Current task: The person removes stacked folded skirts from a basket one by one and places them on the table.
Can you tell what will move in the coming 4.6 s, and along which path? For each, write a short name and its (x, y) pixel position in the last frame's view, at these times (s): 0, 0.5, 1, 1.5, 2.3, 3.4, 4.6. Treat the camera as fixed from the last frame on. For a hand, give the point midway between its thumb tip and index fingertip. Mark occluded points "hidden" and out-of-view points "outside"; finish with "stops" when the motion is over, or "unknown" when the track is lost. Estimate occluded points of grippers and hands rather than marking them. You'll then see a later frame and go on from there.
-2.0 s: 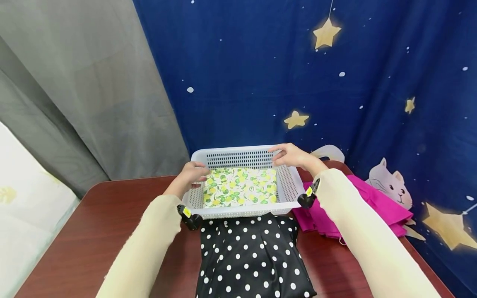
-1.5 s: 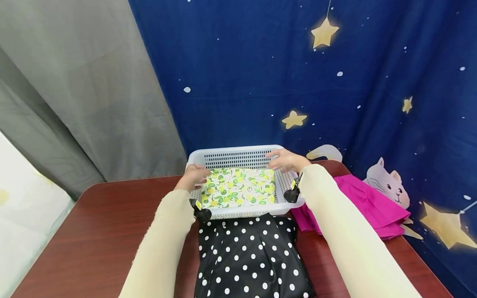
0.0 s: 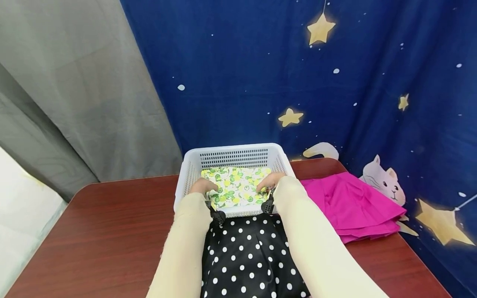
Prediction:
folded lemon-print skirt: (236, 187) (235, 188) (235, 188) (236, 186) (230, 171) (202, 165) (146, 186)
left hand: (209, 190) (211, 196) (207, 192) (208, 188) (199, 167) (164, 157) (106, 182)
right hand: (255, 191) (251, 193) (253, 192) (253, 184) (250, 164) (226, 156) (174, 177)

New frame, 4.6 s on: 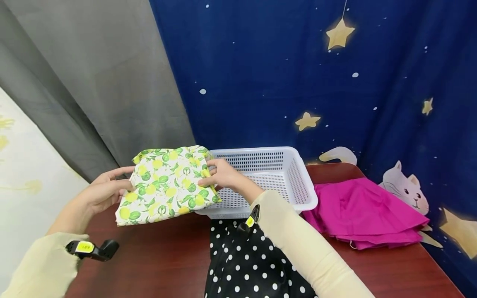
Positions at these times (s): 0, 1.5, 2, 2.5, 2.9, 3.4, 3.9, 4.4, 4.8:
folded lemon-print skirt: (168, 184) (134, 206) (132, 213) (136, 223) (143, 226) (146, 228) stops
right hand: (194, 176) (157, 204) (154, 214) (156, 223) (164, 224) (168, 225) (170, 227) (174, 232) (178, 232)

